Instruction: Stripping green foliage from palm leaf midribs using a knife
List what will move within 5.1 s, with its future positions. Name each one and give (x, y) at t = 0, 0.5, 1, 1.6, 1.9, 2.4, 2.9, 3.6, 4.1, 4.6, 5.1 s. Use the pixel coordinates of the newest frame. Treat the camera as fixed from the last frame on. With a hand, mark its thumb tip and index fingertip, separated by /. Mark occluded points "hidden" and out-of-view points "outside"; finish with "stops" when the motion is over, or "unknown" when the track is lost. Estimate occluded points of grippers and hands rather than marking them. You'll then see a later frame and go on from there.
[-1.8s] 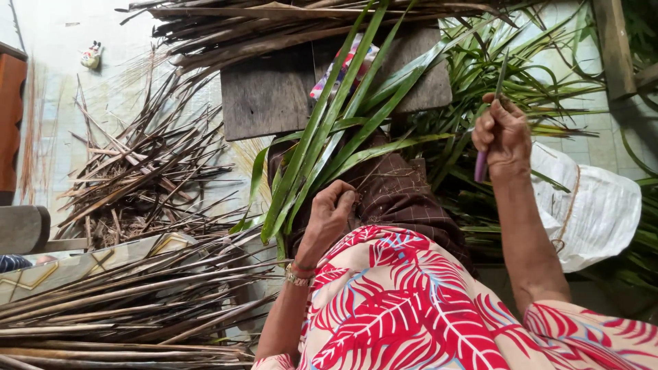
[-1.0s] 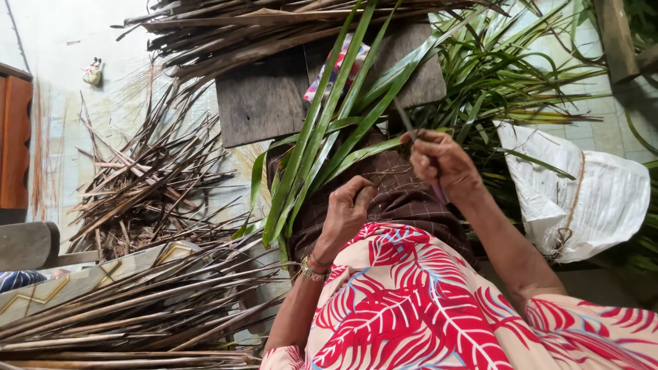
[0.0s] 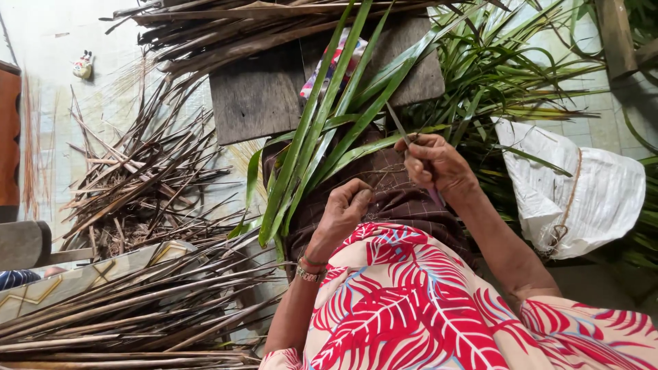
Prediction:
purple-handled knife: (414, 152) (485, 119) (404, 182) (425, 166) (468, 144) (389, 183) (409, 155) (385, 189) (394, 175) (410, 162) (390, 180)
thin yellowish palm midrib: (391, 168) (421, 166) (395, 178) (399, 174) (414, 167) (379, 180) (376, 176) (375, 184) (374, 187) (381, 184) (368, 186)
left hand: (367, 192)/(375, 198) (371, 205)/(374, 213) (385, 185)/(392, 192) (379, 197)/(386, 204) (377, 211)/(381, 218) (382, 185)/(384, 186) (362, 197)/(366, 199) (375, 190)/(375, 191) (366, 198)/(368, 201) (363, 203)/(366, 209) (361, 189)/(361, 194)
right hand: (412, 147)/(403, 140) (488, 101)/(481, 102) (405, 184)/(393, 171) (425, 160)/(409, 151) (473, 119)/(460, 113) (388, 186)/(380, 177) (408, 148)/(396, 145) (382, 187)/(376, 178) (395, 174)/(383, 171) (407, 157)/(398, 158) (390, 180)/(379, 165)

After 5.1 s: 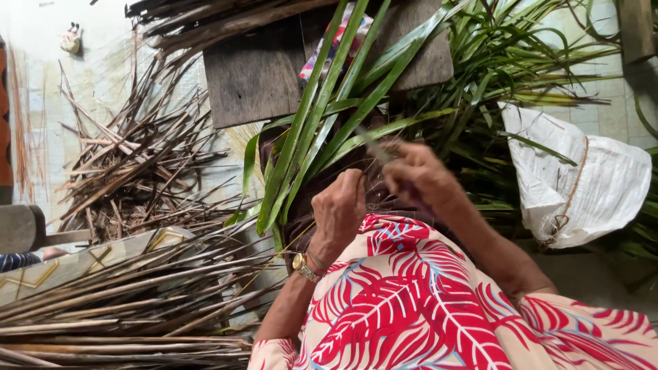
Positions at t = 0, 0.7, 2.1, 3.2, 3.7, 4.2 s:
purple-handled knife: (391, 168) (413, 138) (413, 171) (391, 165) (415, 149) (401, 164)
thin yellowish palm midrib: (368, 173) (375, 170) (304, 24) (403, 144) (409, 147) (402, 150)
left hand: (360, 176)/(360, 181) (355, 188)/(358, 196) (331, 150)/(317, 138) (381, 172)/(385, 173) (375, 185)/(379, 190) (375, 178)/(383, 186)
right hand: (390, 168)/(379, 152) (413, 133)/(400, 132) (412, 179)/(402, 173) (392, 167)/(387, 155) (415, 148)/(409, 148) (405, 166)/(397, 162)

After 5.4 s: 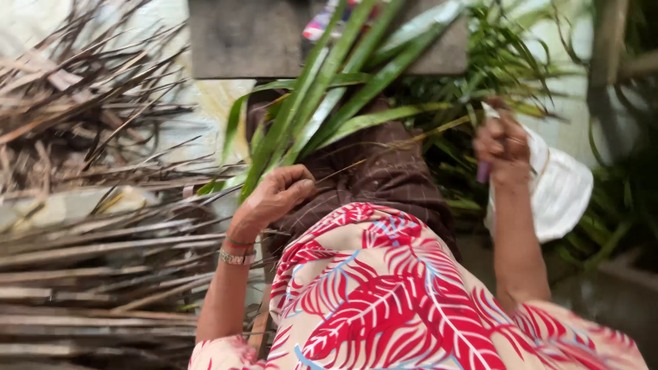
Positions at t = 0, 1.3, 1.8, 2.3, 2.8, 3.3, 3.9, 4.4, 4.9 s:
purple-handled knife: (487, 128) (523, 179) (499, 186) (483, 188) (485, 185) (495, 160) (389, 188) (377, 184) (379, 183)
thin yellowish palm midrib: (401, 144) (210, 106) hidden hidden hidden hidden hidden hidden hidden
green palm leaflet with midrib: (327, 72) (327, 72) (327, 72) (327, 72) (335, 61) (315, 48) (360, 61) (376, 87) (391, 91)
left hand: (310, 183)/(313, 192) (234, 136)/(235, 132) (239, 130)/(243, 125) (273, 159)/(266, 156) (265, 166)/(269, 162) (255, 131)/(264, 141) (298, 156)/(298, 152) (321, 156)/(318, 155) (336, 159)/(333, 160)
right hand: (506, 101)/(499, 123) (525, 166)/(516, 163) (502, 166)/(495, 163) (483, 168)/(477, 165) (485, 171)/(480, 165) (496, 146)/(490, 139) (388, 192)/(376, 180) (377, 189)/(368, 180) (377, 186)/(369, 178)

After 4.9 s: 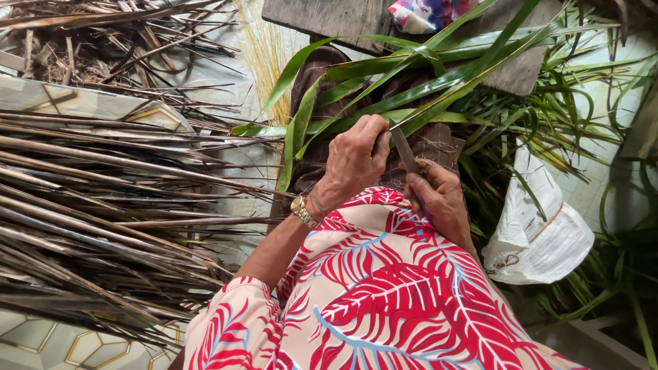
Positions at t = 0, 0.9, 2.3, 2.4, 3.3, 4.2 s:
purple-handled knife: (413, 173) (566, 163) (587, 287) (565, 263) (475, 150) (487, 166)
green palm leaflet with midrib: (468, 84) (498, 125) (524, 38) (540, 70) (544, 100) (541, 89)
left hand: (388, 134)/(386, 135) (358, 124)/(359, 126) (460, 38)/(462, 39) (479, 82)/(480, 81) (481, 148)/(477, 148) (470, 135)/(474, 134)
right hand: (412, 175)/(405, 165) (573, 154)/(573, 159) (604, 278)/(595, 273) (587, 244)/(580, 242) (465, 137)/(466, 142) (487, 159)/(483, 159)

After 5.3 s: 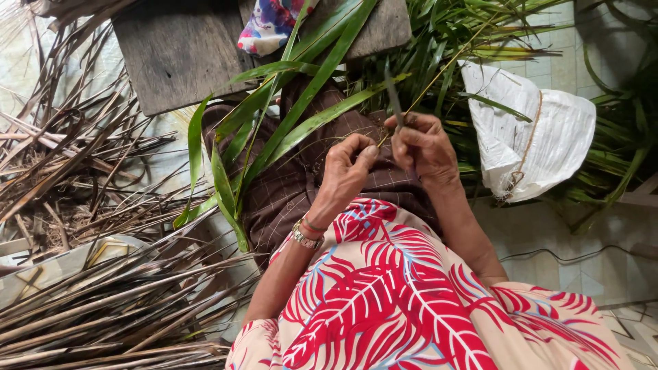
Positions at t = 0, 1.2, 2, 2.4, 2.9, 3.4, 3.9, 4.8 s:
purple-handled knife: (401, 123) (372, 149) (378, 151) (414, 113) (450, 88) (436, 91) (470, 72) (527, 83)
green palm leaflet with midrib: (437, 77) (430, 88) (414, 107) (419, 102) (427, 101) (422, 99) (421, 104) (318, 126)
left hand: (374, 150)/(377, 153) (361, 145)/(368, 150) (360, 155)/(360, 156) (347, 172)/(348, 174) (319, 190)/(320, 191) (305, 197)/(306, 203) (291, 203)/(289, 210) (135, 221)/(132, 215)
right hand: (400, 134)/(393, 120) (369, 152)/(368, 133) (377, 153)/(374, 138) (413, 114)/(405, 109) (454, 82)/(444, 80) (438, 88)/(427, 86) (476, 65)/(464, 62) (540, 62)/(533, 59)

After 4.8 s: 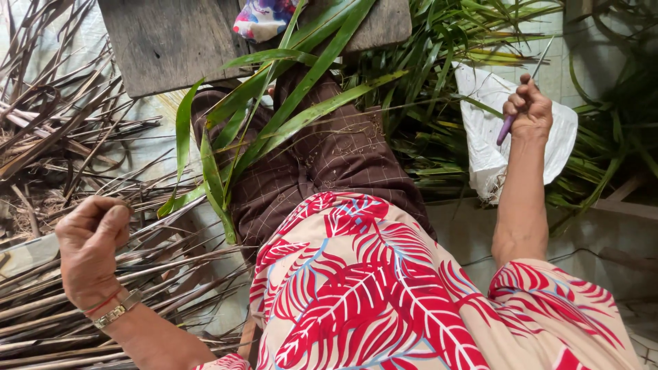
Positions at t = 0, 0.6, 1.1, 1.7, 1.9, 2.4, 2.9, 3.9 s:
purple-handled knife: (522, 95) (377, 134) (367, 135) (361, 137) (360, 135) (375, 120) (361, 131) (363, 124)
green palm leaflet with midrib: (319, 123) (382, 111) (368, 125) (361, 125) (359, 127) (355, 137) (355, 128) (338, 150)
left hand: (124, 210)/(122, 203) (359, 129)/(364, 129) (354, 138)/(358, 135) (347, 145)/(348, 146) (347, 144)/(347, 146) (328, 171)/(329, 173) (344, 139)/(347, 140) (307, 190)/(308, 193)
right hand: (536, 75)/(529, 72) (374, 142)/(369, 119) (365, 134)/(359, 124) (358, 136)/(352, 127) (360, 135)/(352, 127) (374, 117)/(365, 115) (362, 133)/(355, 124) (364, 124)/(356, 119)

